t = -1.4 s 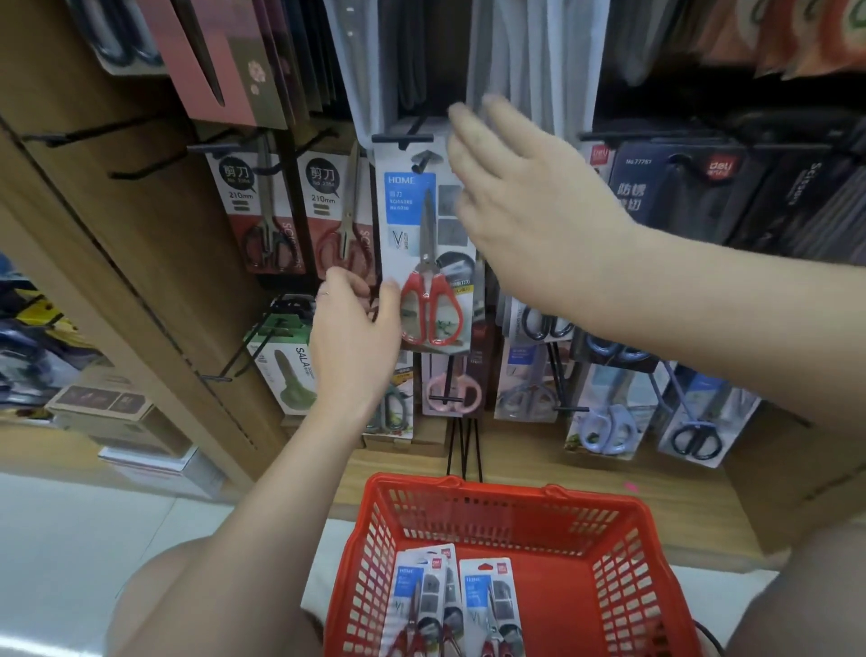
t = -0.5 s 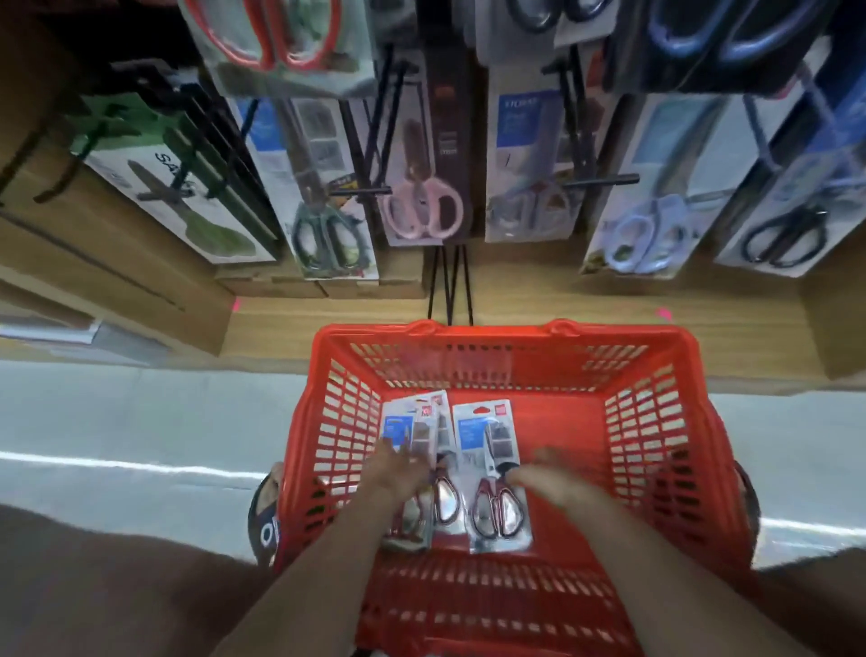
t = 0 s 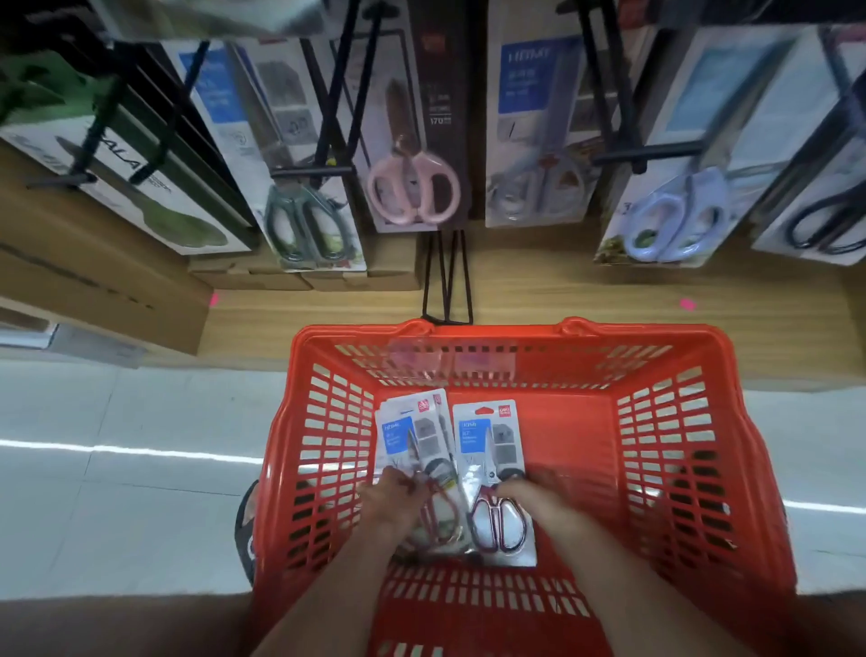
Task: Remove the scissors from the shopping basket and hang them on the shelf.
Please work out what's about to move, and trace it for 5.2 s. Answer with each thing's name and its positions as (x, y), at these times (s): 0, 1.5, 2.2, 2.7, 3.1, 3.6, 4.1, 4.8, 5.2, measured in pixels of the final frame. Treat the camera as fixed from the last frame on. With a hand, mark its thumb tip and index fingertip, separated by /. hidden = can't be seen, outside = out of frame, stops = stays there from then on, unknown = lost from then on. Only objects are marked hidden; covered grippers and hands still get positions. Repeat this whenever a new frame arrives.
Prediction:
red-handled scissors pack: (494, 481) (497, 480) (490, 540) hidden hidden hidden hidden hidden hidden
red-handled scissors pack: (425, 474) (430, 474) (374, 516) hidden hidden hidden hidden hidden hidden
left hand: (424, 475)/(408, 482) (455, 488)/(434, 476) (408, 509)/(395, 454) outside/(43, 442) unknown
right hand: (485, 497)/(502, 485) (506, 491)/(493, 486) (480, 465)/(467, 451) outside/(406, 509) unknown

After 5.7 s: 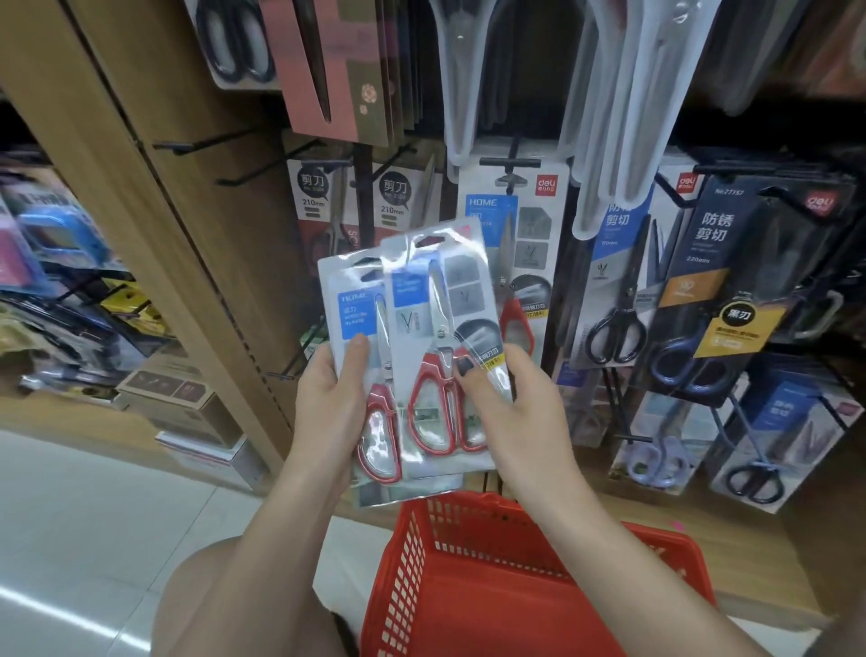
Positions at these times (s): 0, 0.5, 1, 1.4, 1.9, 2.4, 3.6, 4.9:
red-handled scissors pack: (444, 345) (513, 325) (504, 275) (510, 264) (510, 264) (510, 264) hidden hidden
red-handled scissors pack: (365, 368) (383, 369) (379, 368) (400, 365) (437, 374) (487, 382) (508, 279) hidden
red-handled scissors pack: hidden hidden (370, 346) (373, 331) (411, 338) (399, 343) (399, 346) (493, 300)
left hand: (359, 332)/(367, 340) (350, 328)/(356, 337) (349, 325)/(345, 332) (370, 324)/(376, 325) (408, 329)/(408, 331) (370, 320)/(394, 332) (359, 320)/(374, 342) (447, 260)/(446, 308)
right hand: (460, 358)/(474, 386) (532, 369)/(538, 397) (517, 301)/(520, 331) (523, 352)/(543, 332) (460, 394)/(470, 394) (510, 409)/(512, 402) (525, 306)/(541, 300) unknown

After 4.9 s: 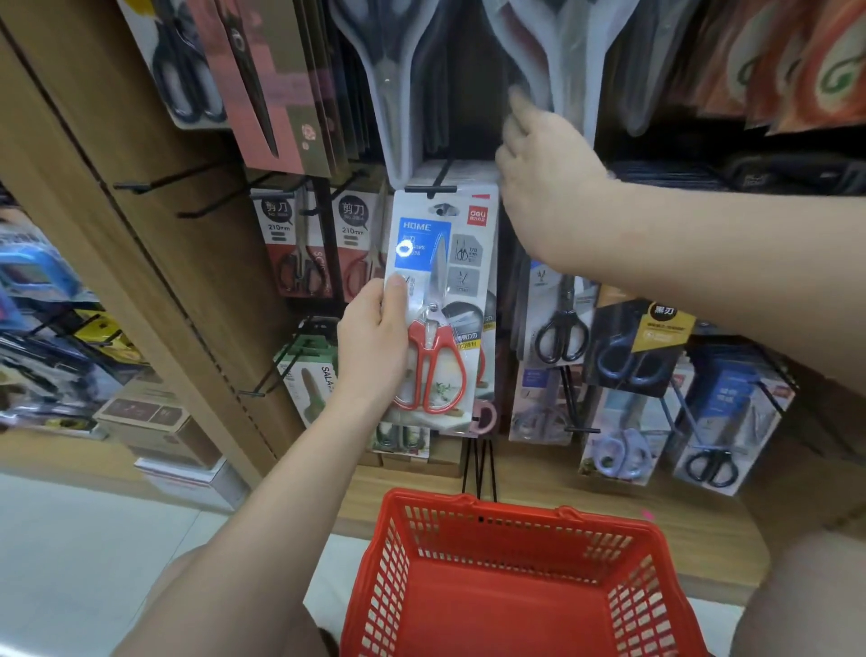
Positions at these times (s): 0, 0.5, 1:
left hand: (394, 276)/(395, 320) (403, 264)/(414, 296) (393, 297)/(379, 293)

